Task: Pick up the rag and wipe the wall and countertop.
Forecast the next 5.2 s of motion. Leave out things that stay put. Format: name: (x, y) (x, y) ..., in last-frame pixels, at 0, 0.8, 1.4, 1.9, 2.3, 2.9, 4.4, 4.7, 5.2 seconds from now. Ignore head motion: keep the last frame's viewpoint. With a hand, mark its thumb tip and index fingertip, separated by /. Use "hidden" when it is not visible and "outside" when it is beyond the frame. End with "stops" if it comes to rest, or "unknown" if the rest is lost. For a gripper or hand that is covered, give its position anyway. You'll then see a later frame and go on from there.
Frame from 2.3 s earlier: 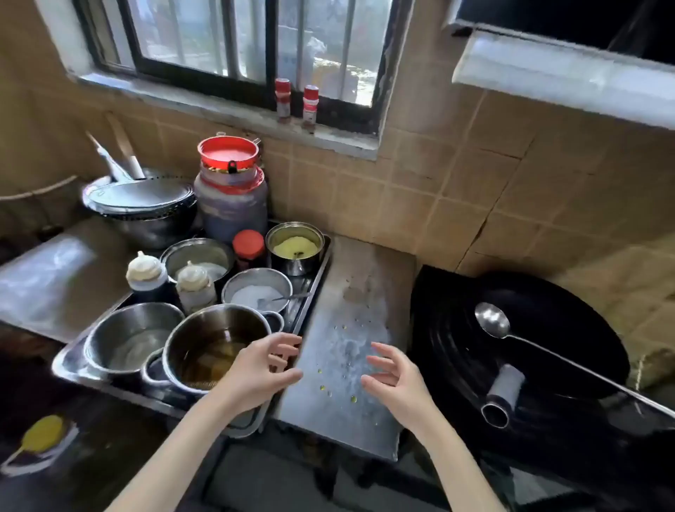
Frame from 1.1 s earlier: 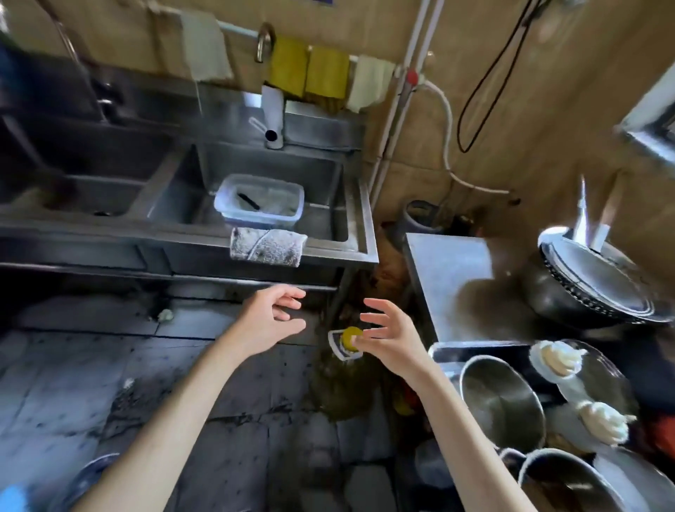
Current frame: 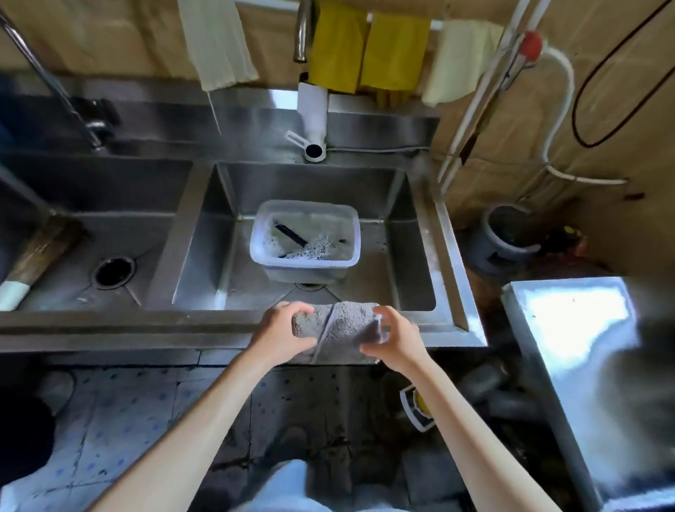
grey rag: (336, 330) (334, 329) (342, 328) (385, 347) (444, 422) outside outside outside hidden
left hand: (314, 341)/(313, 313) (315, 344)/(316, 311) (323, 334)/(323, 298) (363, 343)/(375, 311) (423, 411)/(440, 375) outside outside outside unknown
right hand: (362, 345)/(373, 307) (349, 344)/(357, 310) (357, 338)/(363, 306) (394, 368)/(414, 333) (452, 449)/(480, 411) outside outside unknown

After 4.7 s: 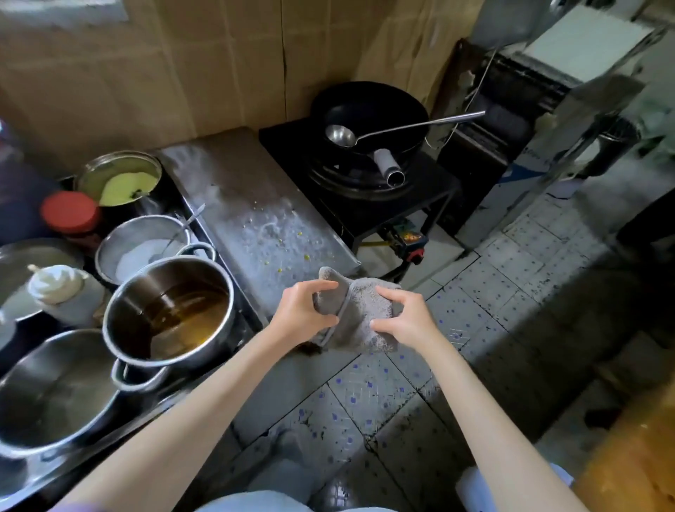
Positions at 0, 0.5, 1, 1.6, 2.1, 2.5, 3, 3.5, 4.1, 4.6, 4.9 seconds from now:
grey rag: (356, 312) (351, 247) (352, 208) (308, 189) (291, 160) (277, 115) (252, 80) outside outside outside outside
left hand: (335, 320)/(334, 283) (330, 258)/(322, 224) (341, 222)/(320, 195) (296, 205)/(276, 178) (280, 171)/(263, 147) (270, 125)/(249, 102) (244, 94)/(224, 65) (224, 16)/outside outside outside outside
right hand: (372, 323)/(376, 285) (366, 251)/(360, 221) (368, 209)/(352, 181) (321, 191)/(307, 161) (300, 163)/(287, 133) (287, 118)/(273, 87) (264, 87)/(256, 52) (247, 7)/outside outside outside outside

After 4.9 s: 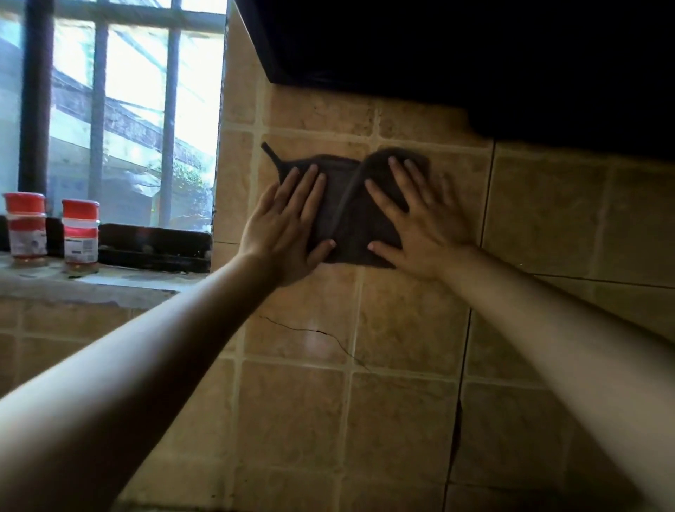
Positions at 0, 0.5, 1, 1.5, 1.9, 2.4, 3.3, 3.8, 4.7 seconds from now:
grey rag: (351, 208) (332, 249) (310, 326) (308, 381) (317, 391) (336, 419) (422, 377) (418, 317) (435, 228)
left hand: (336, 238)/(316, 174) (312, 283)/(296, 222) (290, 359)/(279, 300) (291, 412)/(280, 355) (300, 418)/(285, 365) (311, 450)/(303, 388) (403, 402)/(388, 342) (405, 339)/(376, 286) (418, 255)/(406, 187)
right hand: (369, 242)/(368, 175) (345, 286)/(350, 223) (325, 366)/(335, 304) (325, 424)/(332, 359) (334, 435)/(338, 366) (345, 472)/(362, 396) (436, 428)/(446, 351) (438, 362)/(443, 283) (453, 267)/(457, 192)

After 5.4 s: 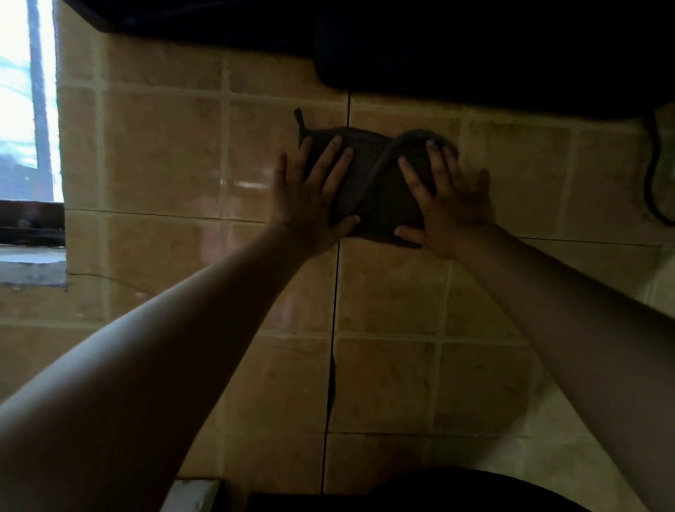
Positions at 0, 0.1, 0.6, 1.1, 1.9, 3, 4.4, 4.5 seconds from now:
grey rag: (377, 187) (377, 193) (373, 248) (360, 308) (359, 374) (444, 359) (461, 275) (461, 272)
left hand: (362, 214)/(348, 141) (363, 221)/(349, 148) (355, 275)/(342, 210) (342, 338)/(327, 279) (348, 404)/(329, 347) (420, 394)/(414, 325) (444, 301)/(435, 230) (443, 300)/(439, 228)
right hand: (393, 226)/(403, 151) (392, 235)/(405, 159) (385, 289)/(399, 218) (374, 352)/(384, 282) (392, 425)/(385, 349) (465, 414)/(472, 340) (478, 318)/(483, 246) (472, 318)/(485, 245)

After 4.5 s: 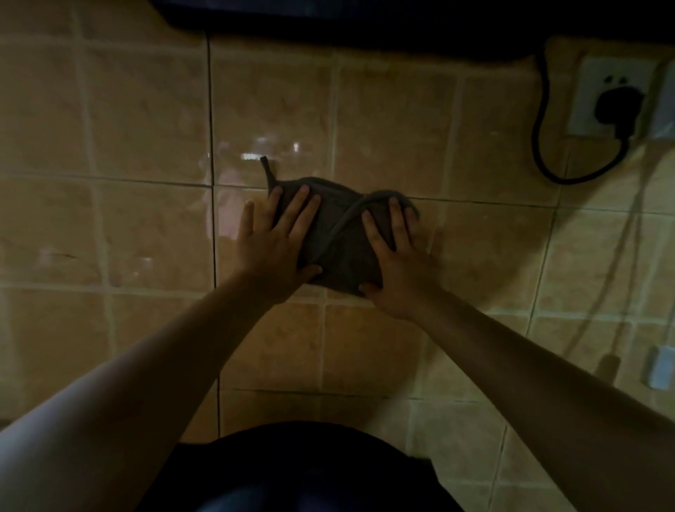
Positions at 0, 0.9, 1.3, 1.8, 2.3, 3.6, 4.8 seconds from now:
grey rag: (342, 234) (399, 151) (412, 176) (400, 240) (385, 287) (376, 341) (463, 331)
left hand: (326, 263)/(315, 187) (382, 182)/(375, 95) (398, 210)/(389, 128) (388, 274)/(380, 203) (369, 322)/(363, 260) (353, 369)/(364, 312) (427, 365)/(447, 297)
right hand: (356, 282)/(366, 206) (417, 205)/(431, 111) (429, 230)/(445, 141) (420, 287)/(432, 210) (402, 339)/(414, 266) (397, 392)/(408, 331) (480, 383)/(494, 316)

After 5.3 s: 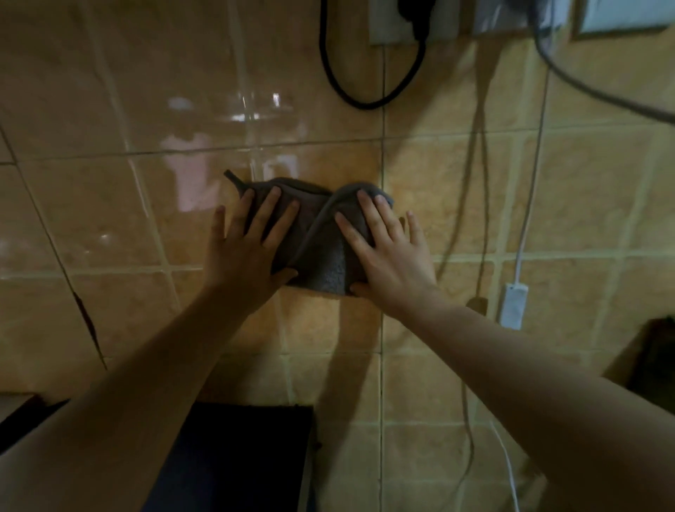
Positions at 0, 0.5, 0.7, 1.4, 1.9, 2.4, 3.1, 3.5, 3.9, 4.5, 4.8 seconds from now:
grey rag: (316, 236) (320, 185) (326, 179) (356, 150) (415, 168) (435, 184) (511, 179) (538, 195) (540, 206) (448, 253) (414, 273)
left hand: (293, 271)/(289, 198) (301, 226)/(287, 145) (311, 218)/(298, 134) (349, 194)/(329, 104) (404, 212)/(387, 126) (420, 222)/(409, 139) (494, 217)/(488, 131) (518, 231)/(522, 146) (518, 242)/(523, 162) (431, 290)/(418, 216) (398, 306)/(383, 238)
right hand: (349, 283)/(338, 206) (358, 234)/(340, 144) (362, 228)/(349, 137) (388, 203)/(390, 103) (452, 219)/(449, 121) (465, 232)/(469, 140) (534, 227)/(562, 140) (559, 241)/(588, 155) (561, 250)/(579, 168) (474, 289)/(476, 222) (439, 306)/(434, 239)

